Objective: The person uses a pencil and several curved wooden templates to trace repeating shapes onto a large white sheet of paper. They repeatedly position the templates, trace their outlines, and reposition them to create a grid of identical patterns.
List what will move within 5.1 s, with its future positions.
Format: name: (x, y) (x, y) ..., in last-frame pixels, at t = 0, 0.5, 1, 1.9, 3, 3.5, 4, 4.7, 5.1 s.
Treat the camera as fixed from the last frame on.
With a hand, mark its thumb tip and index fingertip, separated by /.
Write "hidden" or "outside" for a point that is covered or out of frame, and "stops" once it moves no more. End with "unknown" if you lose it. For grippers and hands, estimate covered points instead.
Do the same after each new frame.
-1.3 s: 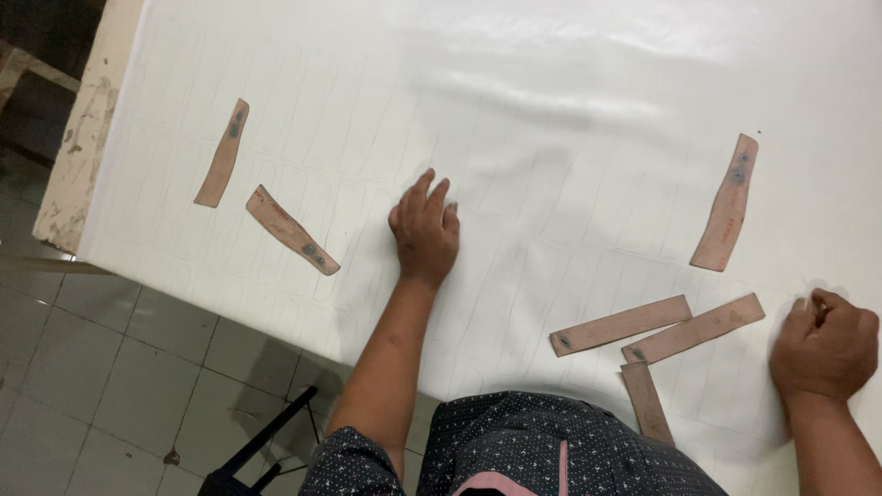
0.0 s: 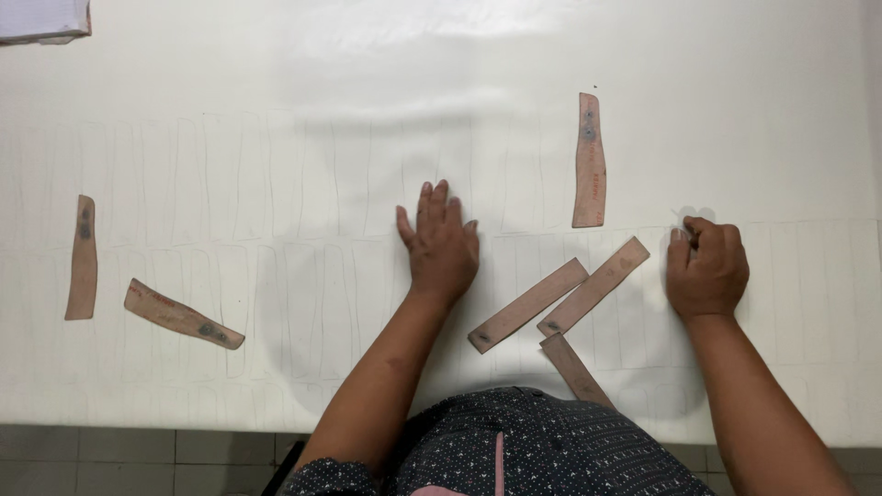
thin yellow pencil: hidden hidden hidden (593, 250) (632, 234) (605, 110) (593, 103) (564, 226) (560, 231)
left hand: (472, 228)/(461, 199) (522, 229)/(518, 196) (523, 243)/(516, 203) (417, 325)/(389, 291) (419, 331)/(390, 297) stops
right hand: (676, 228)/(688, 222) (673, 229)/(687, 219) (674, 230)/(688, 219) (596, 215)/(589, 215) (611, 229)/(613, 226) (583, 109)/(591, 106) (573, 102)/(579, 102) (541, 228)/(544, 223) (543, 231)/(544, 227)

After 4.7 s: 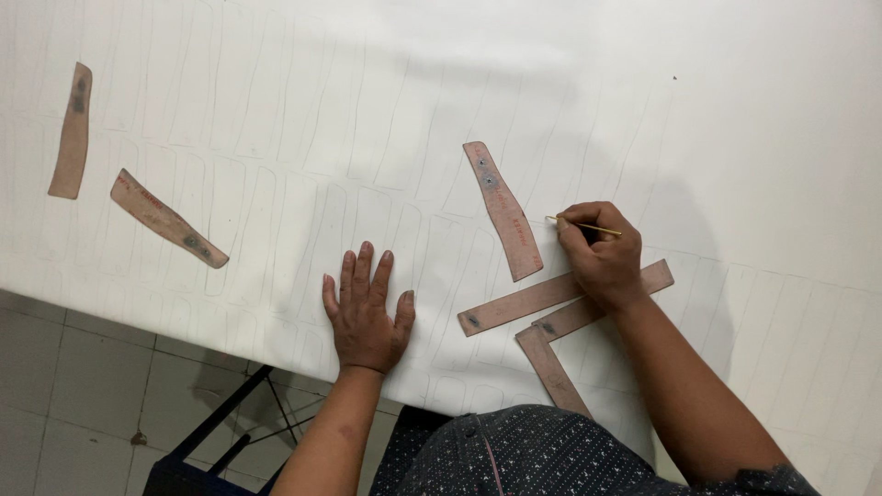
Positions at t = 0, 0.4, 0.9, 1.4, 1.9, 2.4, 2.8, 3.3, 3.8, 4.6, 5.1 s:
thin yellow pencil: (586, 226) (581, 230) (591, 80) (579, 82) (508, 206) (502, 212) (507, 214) (558, 211) (496, 86) (495, 99) (424, 209)
left hand: (407, 296)/(386, 255) (408, 295)/(387, 254) (409, 294)/(389, 255) (409, 293)/(389, 253) (410, 291)/(390, 251) (411, 291)/(391, 251) (412, 293)/(390, 249) (198, 275)/(182, 238) (96, 216)/(31, 210) (101, 228)/(41, 222) (98, 227)/(40, 221)
right hand: (561, 222)/(566, 217) (562, 225)/(564, 222) (569, 80)/(577, 79) (557, 81)/(565, 86) (492, 204)/(494, 201) (482, 212)/(484, 209) (491, 215)/(490, 209) (545, 189)/(552, 188) (477, 77)/(487, 76) (475, 89)/(479, 90) (407, 201)/(413, 199)

